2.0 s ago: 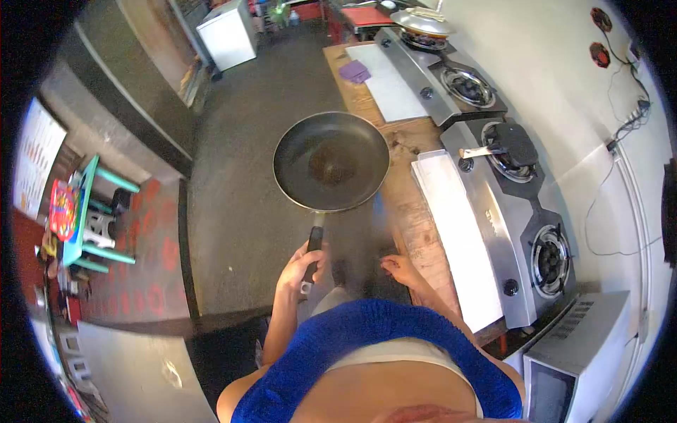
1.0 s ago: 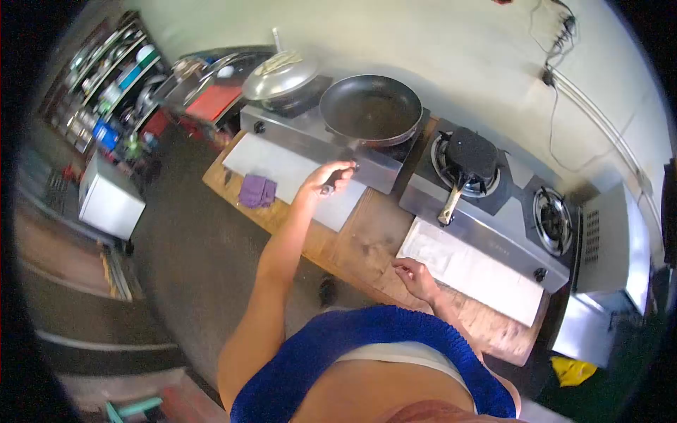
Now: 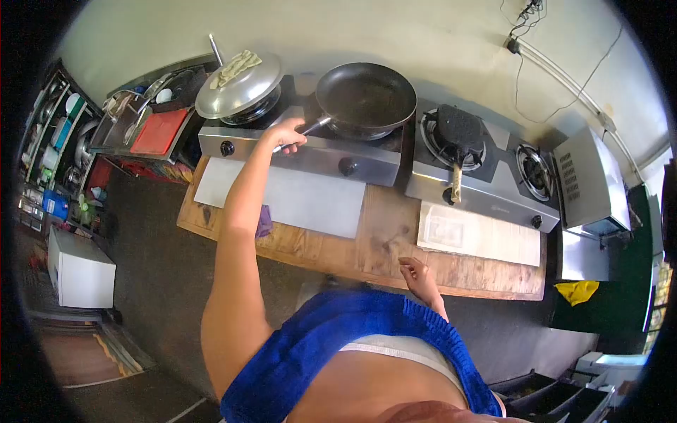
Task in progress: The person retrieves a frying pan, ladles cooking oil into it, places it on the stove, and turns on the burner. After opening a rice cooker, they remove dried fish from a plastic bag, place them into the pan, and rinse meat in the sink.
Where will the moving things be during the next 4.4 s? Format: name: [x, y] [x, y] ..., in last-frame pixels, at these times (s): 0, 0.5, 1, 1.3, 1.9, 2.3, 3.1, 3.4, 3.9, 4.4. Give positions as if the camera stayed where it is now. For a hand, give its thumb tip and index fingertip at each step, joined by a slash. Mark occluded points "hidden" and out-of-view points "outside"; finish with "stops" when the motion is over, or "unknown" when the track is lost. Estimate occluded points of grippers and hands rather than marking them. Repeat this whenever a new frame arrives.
left hand: [307, 139]/[308, 127] [286, 121]/[291, 107] [282, 109]/[285, 93] [298, 157]/[302, 137] [290, 158]/[299, 133] [289, 160]/[298, 135] [264, 196]/[266, 169] [265, 194]/[265, 166] [254, 185]/[255, 160] [260, 116]/[269, 102]
right hand: [405, 265]/[404, 258] [376, 252]/[377, 244] [332, 191]/[335, 187] [340, 170]/[351, 174] [340, 167]/[349, 171] [346, 171]/[351, 167] [344, 171]/[347, 164] [345, 169]/[349, 164] [343, 170]/[348, 164] [323, 214]/[331, 208]

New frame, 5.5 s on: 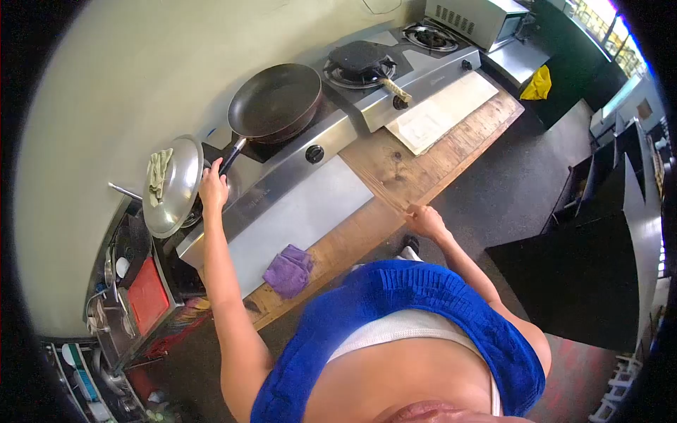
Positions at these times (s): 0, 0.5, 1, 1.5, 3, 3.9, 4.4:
black frying pan: [275, 103] [284, 99] [289, 99] [384, 73] hidden hidden hidden
left hand: [223, 174]/[220, 155] [227, 169]/[224, 151] [227, 168]/[229, 148] [427, 112]/[427, 83] [552, 114]/[551, 115] [584, 101]/[583, 103] [594, 99]/[592, 98]
right hand: [408, 214]/[410, 210] [419, 221]/[419, 218] [457, 226]/[456, 225] [526, 220]/[526, 218] [592, 150]/[592, 153] [608, 115]/[608, 117] [623, 107]/[623, 107]

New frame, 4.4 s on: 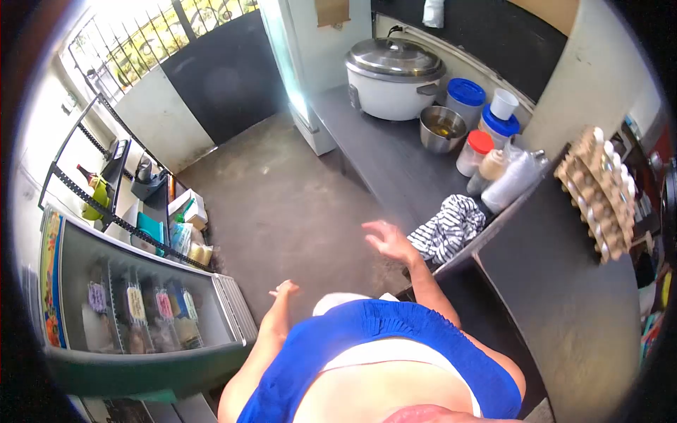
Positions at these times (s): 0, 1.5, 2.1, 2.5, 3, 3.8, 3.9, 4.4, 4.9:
steel rice cooker lid: [395, 58] [389, 54] [413, 67] [395, 102] [386, 111] [385, 112] [385, 111] [384, 108] [396, 80]
clear plastic sheet: hidden hidden [365, 38] [385, 58] [380, 50] [385, 55] [385, 55] [386, 54] [379, 48]
left hand: [298, 286]/[295, 281] [276, 147]/[277, 149] [345, 41]/[348, 40] [365, 63]/[366, 65] [368, 65]/[371, 63] [374, 67]/[383, 64] [373, 67]/[385, 62] [377, 63]/[384, 61] [366, 61]/[368, 65]
right hand: [368, 236]/[366, 223] [387, 33]/[391, 30] [406, 29]/[414, 26] [392, 55]/[401, 52] [383, 65]/[393, 63] [384, 68]/[393, 65] [383, 67]/[393, 65] [382, 64]/[392, 61] [391, 43]/[397, 38]

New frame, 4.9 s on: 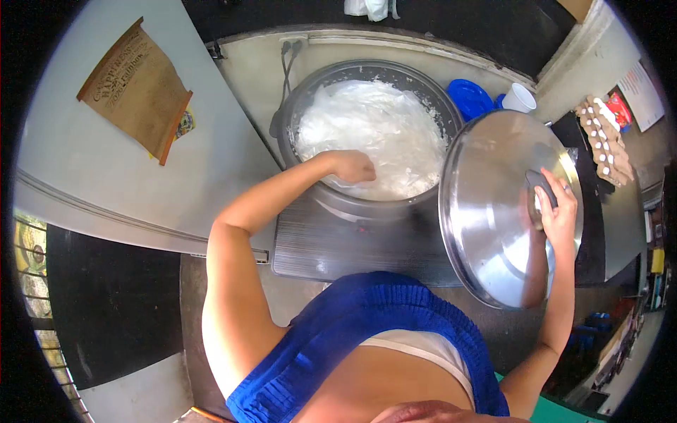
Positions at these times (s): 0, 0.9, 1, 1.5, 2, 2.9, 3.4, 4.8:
steel rice cooker lid: [510, 208] [500, 215] [500, 217] [497, 215] [472, 188] [369, 124] [376, 124] [436, 160]
left hand: [372, 177]/[368, 175] [339, 123]/[340, 108] [359, 127]/[358, 115] [371, 140]/[370, 126] [329, 125]/[333, 117] [248, 209]/[242, 194] [267, 202]/[261, 186] [480, 316]/[489, 301]
right hand: [542, 187]/[544, 168] [526, 191]/[528, 171] [527, 193]/[529, 174] [523, 191]/[526, 171] [497, 155]/[498, 134] [365, 85]/[365, 73] [365, 89]/[369, 75] [462, 357]/[463, 356]

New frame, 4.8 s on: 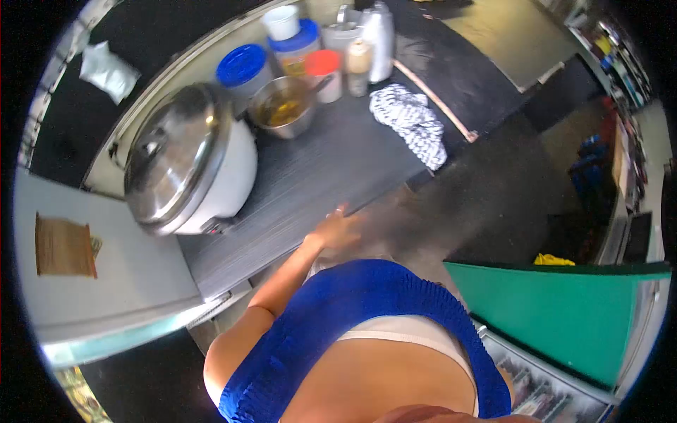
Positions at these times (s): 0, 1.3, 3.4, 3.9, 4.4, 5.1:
left hand: [359, 237]/[364, 215] [424, 122]/[419, 108] unknown
right hand: [428, 278]/[434, 275] [502, 238]/[501, 242] unknown

